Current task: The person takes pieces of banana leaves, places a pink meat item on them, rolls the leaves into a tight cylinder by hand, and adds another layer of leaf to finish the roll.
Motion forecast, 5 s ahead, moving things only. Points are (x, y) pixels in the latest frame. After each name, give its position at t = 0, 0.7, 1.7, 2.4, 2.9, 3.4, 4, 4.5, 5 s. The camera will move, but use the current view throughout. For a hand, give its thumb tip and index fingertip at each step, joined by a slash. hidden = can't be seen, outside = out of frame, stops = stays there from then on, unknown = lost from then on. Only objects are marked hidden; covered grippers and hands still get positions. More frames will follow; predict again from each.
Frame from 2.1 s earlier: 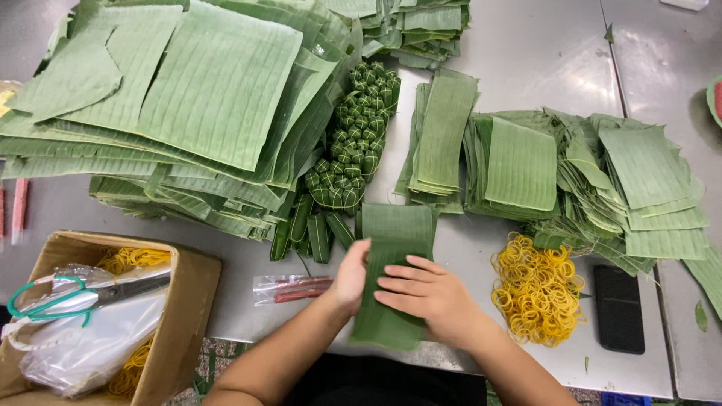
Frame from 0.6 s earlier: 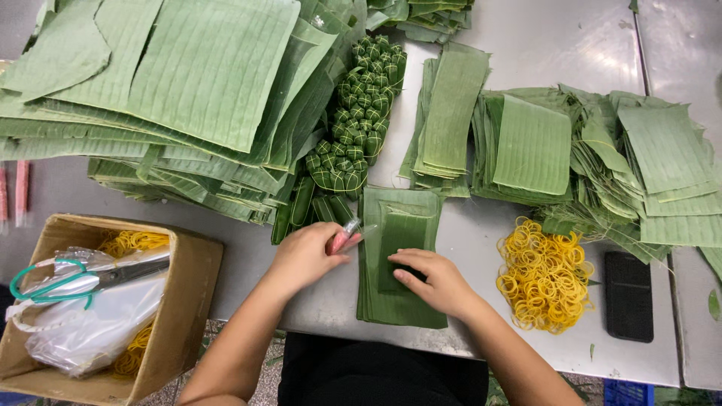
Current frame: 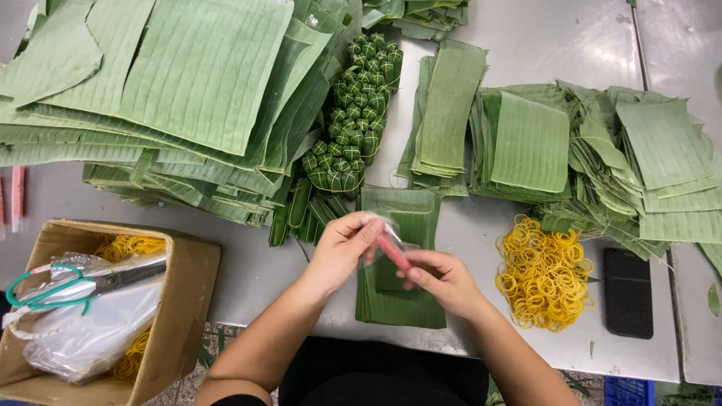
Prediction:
inner banana leaf strip: (404, 242) (404, 242) (406, 241) (407, 239) (404, 261) hidden hidden hidden hidden
plastic-wrapped pink meat stick: (391, 250) (399, 268) hidden hidden hidden hidden hidden hidden hidden
plastic-wrapped pink meat stick: hidden (346, 253) hidden (306, 267) (285, 280) stops
outer banana leaf wrapper: (400, 265) (400, 265) (400, 265) (400, 265) (401, 290) (408, 260) (406, 254) (402, 235) (405, 209)
left hand: (383, 232)/(393, 229) (381, 269)/(371, 271) (398, 270)/(397, 256) (302, 272)/(291, 271) (380, 329)/(385, 315) (399, 266)/(396, 257) (399, 265)/(397, 254) (393, 246)/(389, 234) (394, 217)/(396, 202)
right hand: (413, 274)/(400, 253) (422, 273)/(429, 274) (411, 268)/(410, 253) (409, 267)/(405, 249) (408, 314)/(402, 275) (419, 275)/(421, 256) (409, 273)/(409, 255) (409, 248)/(407, 232) (411, 227)/(410, 207)

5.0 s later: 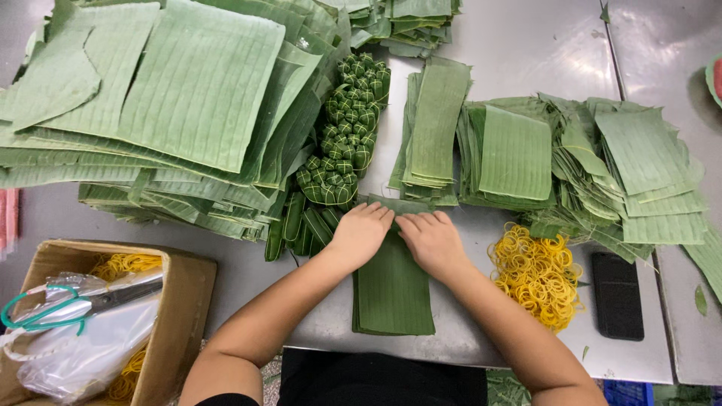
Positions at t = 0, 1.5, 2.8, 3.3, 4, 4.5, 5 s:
outer banana leaf wrapper: (395, 220) (412, 249) (419, 308) (428, 300) (436, 296) (400, 250) (410, 283)
left hand: (386, 229)/(387, 213) (401, 241)/(407, 206) (396, 294)/(426, 300) (413, 332)/(431, 268) (436, 327)/(437, 255) (399, 282)/(399, 218) (406, 324)/(423, 244)
right hand: (403, 237)/(401, 218) (458, 316)/(468, 254) (409, 309)/(408, 293) (442, 266)/(424, 263) (450, 268)/(433, 259) (557, 263)/(563, 262) (452, 243)/(440, 254)

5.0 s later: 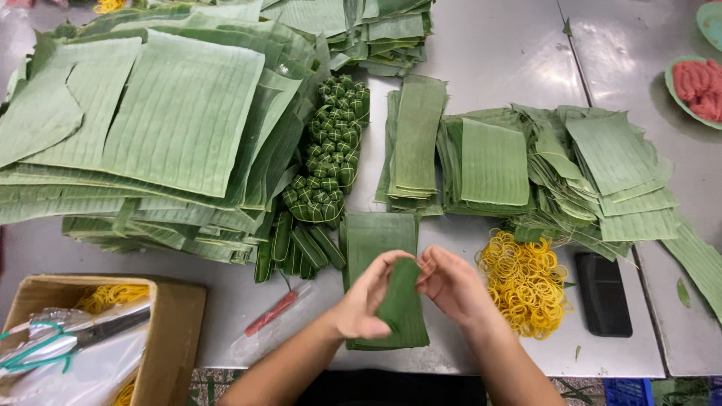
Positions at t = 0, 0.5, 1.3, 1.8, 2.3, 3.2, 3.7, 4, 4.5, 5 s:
plastic-wrapped pink meat stick: (271, 314) (271, 314) (271, 314) (271, 314) (271, 314) (271, 314) (271, 314) (289, 301) (364, 309) (386, 299)
outer banana leaf wrapper: (398, 293) (377, 260) (382, 273) (359, 308) (285, 233) (286, 247) stops
yellow rubber band: (420, 264) (375, 261) (379, 278) (353, 306) hidden hidden hidden hidden hidden hidden
inner banana leaf strip: hidden hidden (413, 132) (413, 132) (419, 124) (377, 310) (384, 313) (384, 276) stops
left hand: (397, 334)/(409, 253) (377, 283)/(385, 236) (403, 311)/(373, 238) (352, 355)/(372, 267) (303, 262)/(297, 237) (366, 244)/(392, 251) (385, 322)/(378, 316) (292, 316)/(280, 306) (360, 305)/(369, 291) (378, 281)/(390, 282)
right hand: (438, 250)/(426, 263) (383, 294)/(391, 292) (402, 302)/(384, 277) (386, 279)/(375, 287) (406, 174)/(415, 176) (404, 324)/(372, 307) (391, 288)/(397, 281) (421, 296)/(412, 283) (400, 305)/(380, 284) (421, 290)/(380, 287)

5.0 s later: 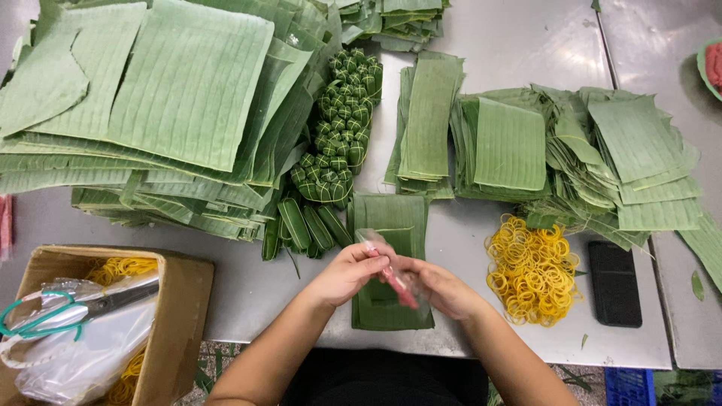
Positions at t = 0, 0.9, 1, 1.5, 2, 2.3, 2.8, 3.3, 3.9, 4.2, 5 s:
inner banana leaf strip: (395, 250) (395, 250) (395, 250) (390, 247) (394, 240) (388, 240) (385, 268) hidden hidden hidden hidden
outer banana leaf wrapper: (390, 265) (390, 265) (390, 265) (390, 265) (390, 265) (390, 260) (388, 279) (395, 260) (391, 262) (392, 249) (396, 211)
left hand: (385, 259)/(396, 260) (368, 269)/(357, 273) (372, 268)/(361, 272) (389, 276)/(384, 271) (389, 261)/(388, 250) (387, 316)/(387, 297) (381, 322)/(375, 314) (388, 265)/(384, 256) (386, 275)/(384, 264) (385, 265)/(382, 255) (381, 225)/(386, 205)
right hand: (428, 270)/(386, 265) (415, 268)/(416, 280) (412, 273)/(422, 278) (403, 281)/(402, 269) (402, 260)/(402, 245) (401, 261)/(395, 241) (403, 330)/(394, 271) (408, 274)/(412, 251) (403, 278)/(402, 266) (401, 266)/(399, 248) (405, 228)/(405, 207)

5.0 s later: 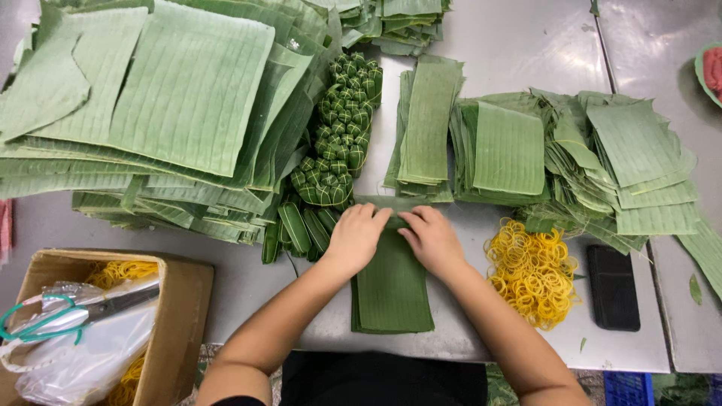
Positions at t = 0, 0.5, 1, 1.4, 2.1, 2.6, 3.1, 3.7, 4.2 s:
outer banana leaf wrapper: (394, 221) (391, 262) (380, 282) (391, 279) (384, 306) (416, 311) (438, 315) (459, 328) (432, 319)
left hand: (379, 234)/(384, 214) (403, 279)/(405, 252) (408, 285)/(405, 247) (410, 280)/(413, 242) (411, 319)/(419, 254) (401, 285)/(424, 315) (420, 327)/(443, 269) (444, 355)/(445, 277) (424, 349)/(421, 266)
right hand: (403, 236)/(403, 216) (419, 259)/(415, 235) (616, 312)/(624, 317) (405, 319)/(407, 271) (413, 324)/(402, 278) (407, 297)/(407, 285) (440, 278)/(429, 279) (469, 282)/(460, 279) (543, 262)/(546, 258)

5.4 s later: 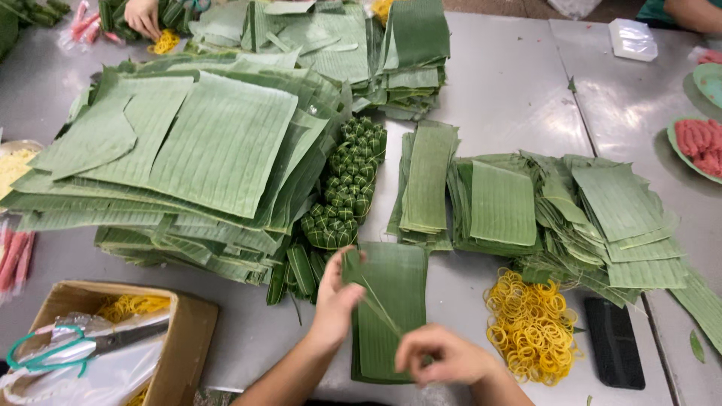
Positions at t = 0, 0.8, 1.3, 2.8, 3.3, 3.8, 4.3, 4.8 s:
outer banana leaf wrapper: (353, 271) (368, 331) (297, 267) (327, 250) stops
yellow rubber band: (381, 310) (377, 342) hidden hidden hidden hidden hidden hidden
bunch of wrapped pink meat sticks: (15, 259) (15, 259) (15, 259) (203, 200) (198, 213) (400, 266) (467, 278) (471, 289)
left hand: (371, 294)/(359, 257) (369, 376)/(381, 293) (307, 299)/(298, 252) (219, 224)/(181, 210) (196, 233)/(203, 209) (400, 319)/(378, 247) (353, 301)/(354, 282) (379, 315)/(376, 288)
right hand: (419, 364)/(397, 348) (391, 310)/(379, 313) (321, 290)/(316, 266) (472, 404)/(460, 394) (468, 373)/(469, 358) (404, 267)/(385, 248) (472, 274)/(493, 248) (436, 232)/(439, 215)

